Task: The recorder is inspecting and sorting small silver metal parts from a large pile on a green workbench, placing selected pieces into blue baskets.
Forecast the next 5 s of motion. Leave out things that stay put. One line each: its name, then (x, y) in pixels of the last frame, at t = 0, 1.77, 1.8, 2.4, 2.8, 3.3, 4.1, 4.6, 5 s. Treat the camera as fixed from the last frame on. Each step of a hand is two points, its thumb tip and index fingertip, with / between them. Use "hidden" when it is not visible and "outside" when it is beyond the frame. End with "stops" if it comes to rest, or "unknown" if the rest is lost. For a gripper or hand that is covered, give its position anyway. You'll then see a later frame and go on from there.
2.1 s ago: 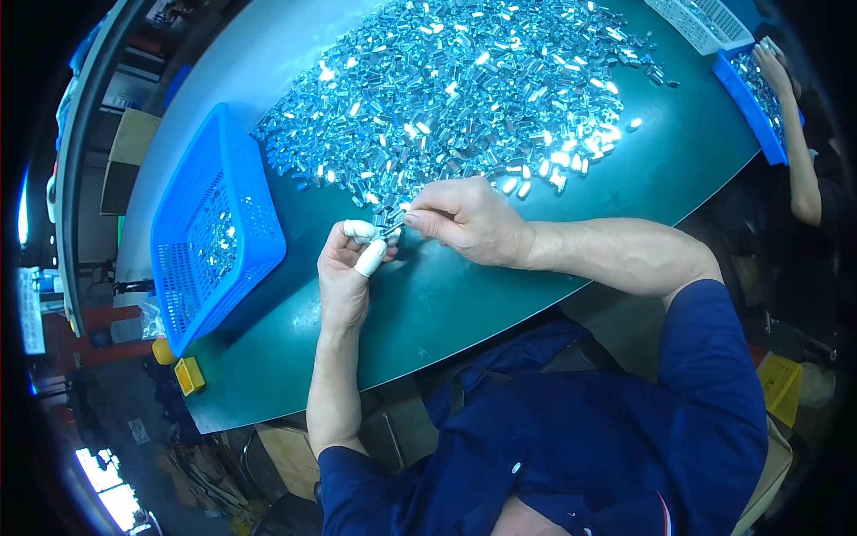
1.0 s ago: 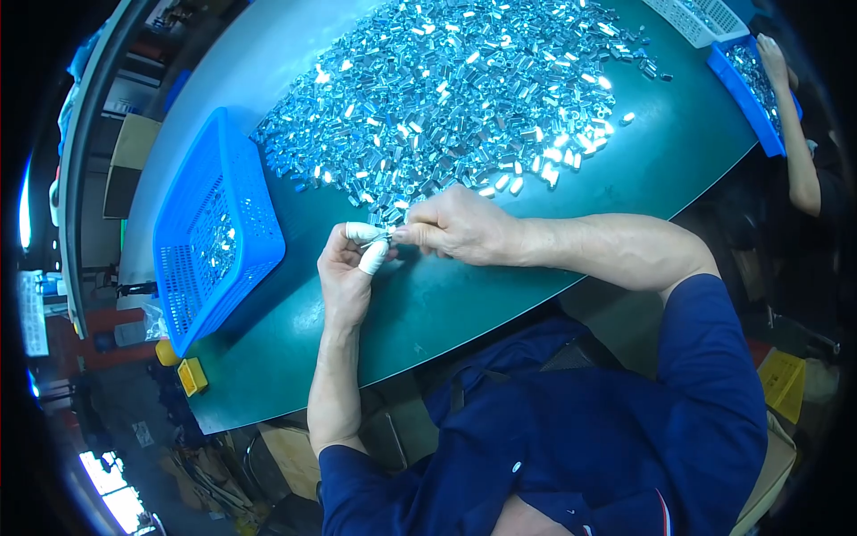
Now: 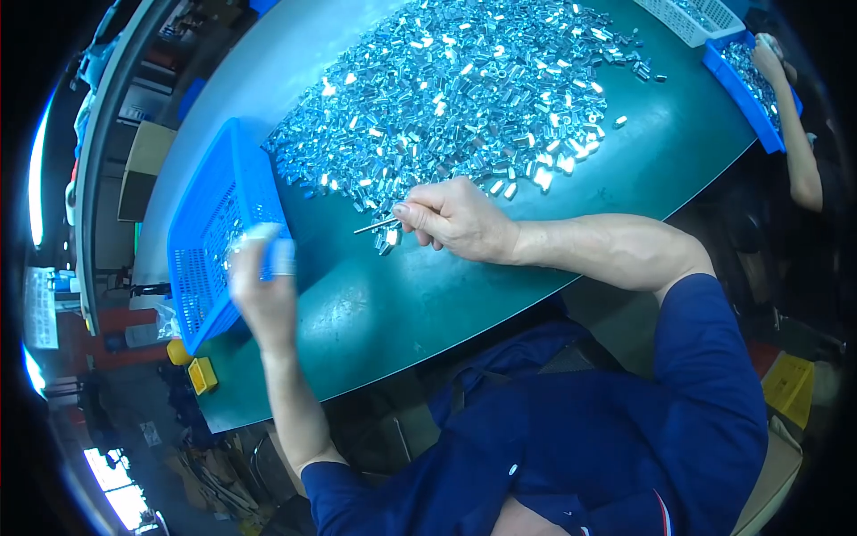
thin metal rod: (378, 224) (385, 238) (385, 238) (379, 246) (370, 252) (381, 225) (387, 231) (384, 219) (381, 231)
small silver metal part: hidden (384, 252) (384, 252) (367, 254) hidden hidden hidden hidden hidden
small silver metal part: hidden hidden hidden hidden hidden hidden (344, 231) (371, 233) (373, 239)
left hand: (284, 249)/(272, 233) (388, 261)/(378, 252) (388, 262)/(377, 252) (364, 261)/(353, 254) (228, 256)/(216, 244) (356, 248)/(348, 228) (349, 239)/(339, 227) (371, 246)/(364, 232) (373, 250)/(366, 237)
right hand: (393, 211)/(410, 234) (392, 249)/(408, 252) (392, 249)/(407, 252) (388, 237)/(408, 240) (387, 227)/(414, 236) (396, 202)/(413, 223) (402, 209)/(412, 221) (401, 201)/(407, 209) (399, 222)/(409, 220)

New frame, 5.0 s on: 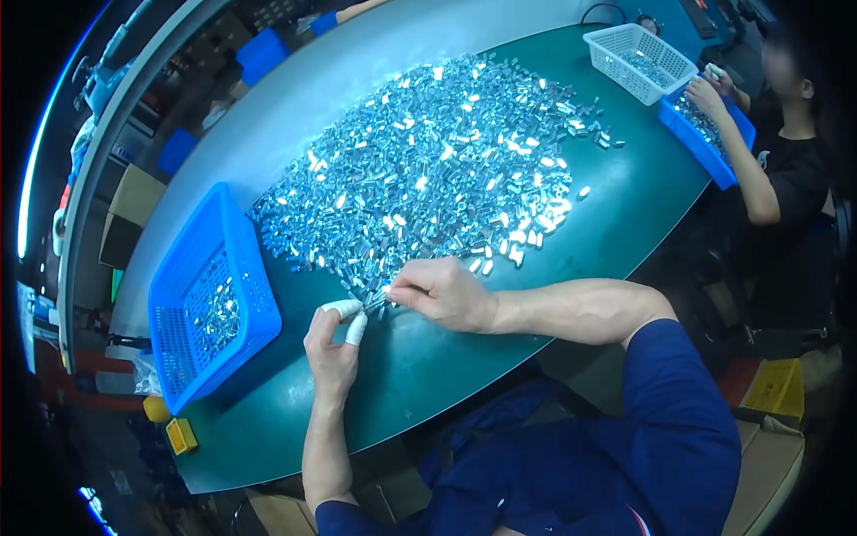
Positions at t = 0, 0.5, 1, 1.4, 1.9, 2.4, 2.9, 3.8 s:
thin metal rod: (375, 303) (386, 313) (378, 266) (377, 277) (375, 289) (379, 301) (379, 309) hidden
small silver metal part: (364, 310) (380, 318) hidden hidden hidden hidden hidden hidden
left hand: (364, 320)/(358, 308) (382, 327)/(376, 316) (219, 299)/(207, 284) (369, 320)/(363, 306) (364, 321)/(356, 307) (357, 317)/(350, 305) (367, 323)/(356, 312) (366, 330)/(358, 320)
right hand: (392, 295)/(400, 293) (389, 309)/(408, 308) (400, 255)/(402, 268) (398, 263)/(402, 274) (395, 275)/(401, 284) (394, 290)/(397, 290) (391, 299)/(411, 311) (382, 324)/(388, 313)

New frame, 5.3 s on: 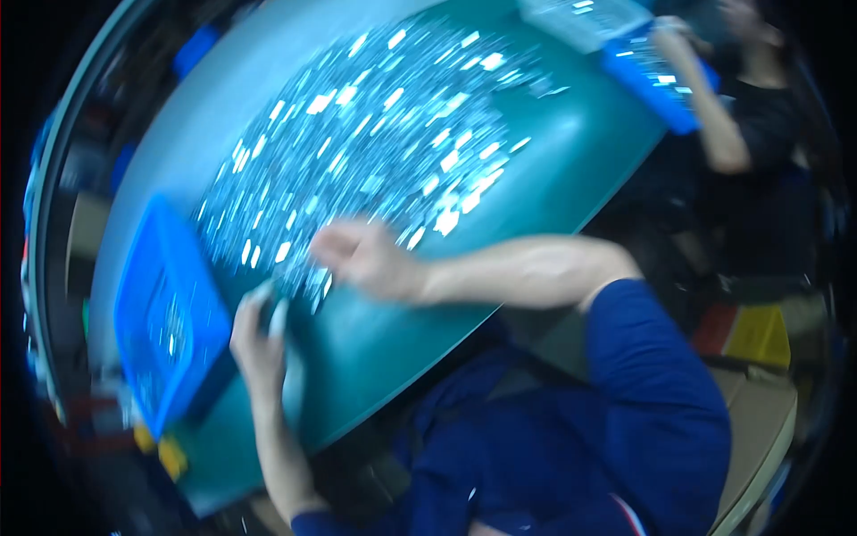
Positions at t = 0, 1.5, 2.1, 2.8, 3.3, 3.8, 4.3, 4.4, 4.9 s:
small silver metal part: hidden (301, 305) (281, 315) hidden hidden hidden hidden hidden hidden
small silver metal part: hidden hidden hidden (316, 309) (286, 308) (294, 310) (305, 313) (303, 312) hidden
left hand: (280, 310)/(269, 291) (304, 314)/(297, 297) (277, 323)/(272, 312) (323, 320)/(308, 311) (279, 314)/(276, 299) (292, 317)/(283, 305) (309, 321)/(296, 309) (308, 321)/(296, 310) (184, 339)/(170, 333)
right hand: (311, 257)/(316, 257) (315, 280)/(319, 282) (311, 284)/(321, 288) unknown

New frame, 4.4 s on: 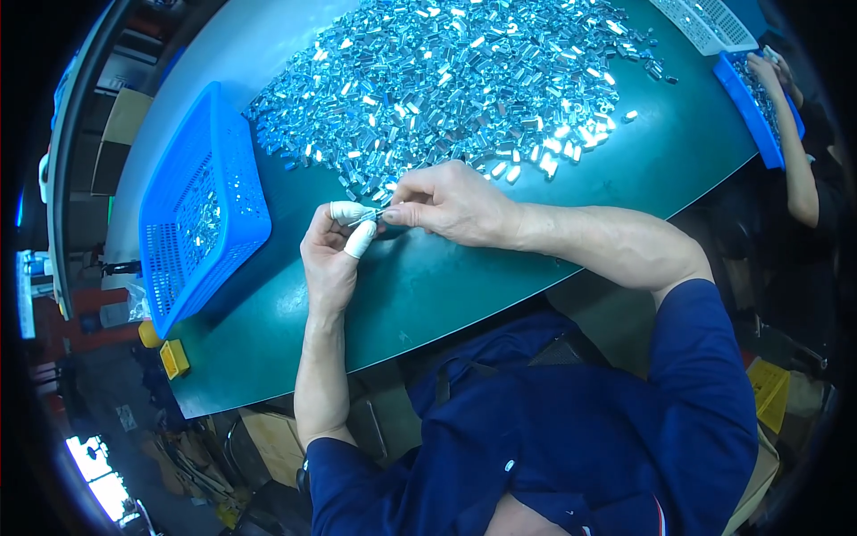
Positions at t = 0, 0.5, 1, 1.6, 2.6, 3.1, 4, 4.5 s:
thin metal rod: (378, 213) (375, 186) (373, 196) (378, 202) (384, 213) (371, 192) stops
small silver metal part: hidden hidden (347, 204) (364, 214) (380, 216) hidden hidden hidden
left hand: (373, 227)/(362, 211) (223, 221)/(208, 213) (345, 214)/(343, 193) (366, 226)/(355, 211) (385, 227)/(372, 212) (279, 221)/(267, 211) (338, 210)/(326, 198) (341, 214)/(335, 197)
right hand: (388, 207)/(409, 222) (398, 168)/(409, 195) (395, 175)/(404, 197) (397, 186)/(404, 191) (393, 216)/(413, 214) (397, 185)/(396, 181) stops

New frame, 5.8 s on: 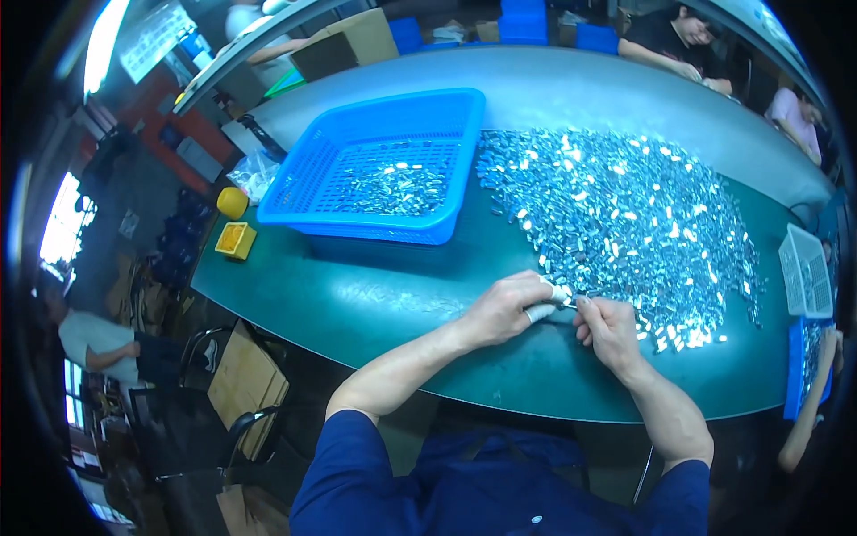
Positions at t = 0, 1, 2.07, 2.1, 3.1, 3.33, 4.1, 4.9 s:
thin metal rod: (572, 307) (584, 297) (570, 288) (568, 288) (560, 311) stops
small silver metal part: hidden hidden (531, 281) (533, 284) (545, 311) stops
left hand: (551, 311)/(562, 296) (545, 292)/(553, 279) (522, 286)/(528, 275) (523, 289)/(529, 278) (540, 319)/(542, 308) stops
right hand: (581, 299)/(577, 325) (606, 291)/(596, 309) (594, 284)/(584, 295) (591, 284)/(582, 294) (573, 304)/(574, 322) (572, 308)/(571, 316) (574, 308)/(566, 305) (567, 313)/(568, 312)

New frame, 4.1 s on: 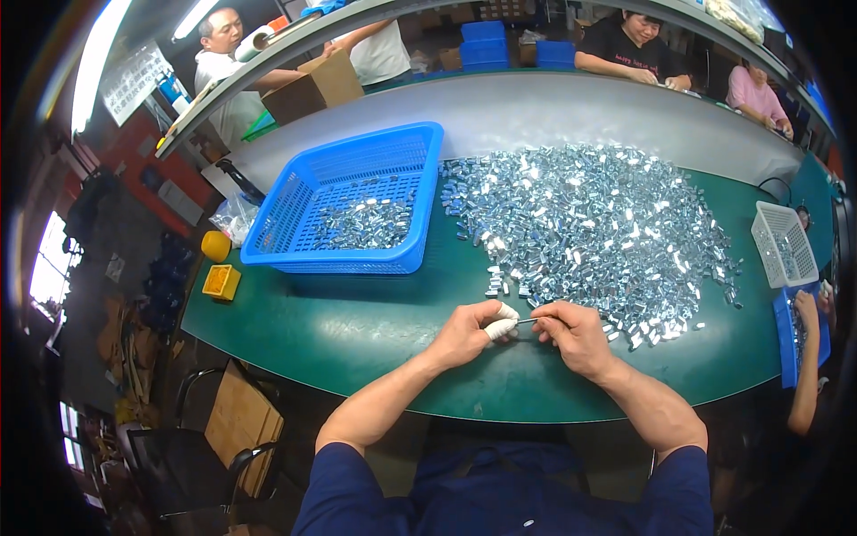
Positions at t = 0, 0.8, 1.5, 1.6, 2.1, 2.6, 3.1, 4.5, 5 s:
thin metal rod: (528, 320) (526, 324) (527, 325) (528, 324) (526, 312) (532, 308) (531, 312) (530, 303) (535, 322)
small silver metal part: hidden hidden hidden hidden hidden hidden (494, 293) (505, 299) (530, 322)
left hand: (512, 328)/(515, 319) (515, 330)/(516, 318) (515, 332)/(515, 321) (515, 332)/(515, 322) (505, 320)/(503, 308) (432, 240)/(427, 217) (494, 305)/(494, 292) (501, 307)/(503, 292) (524, 331)/(531, 316)
right hand: (543, 318)/(535, 315) (537, 323)/(538, 322) (535, 326)/(537, 325) (536, 326)/(537, 323) (549, 310)/(547, 314) (554, 306)/(552, 312) (554, 308)/(552, 313) (554, 302)/(550, 304) (541, 320)/(546, 324)

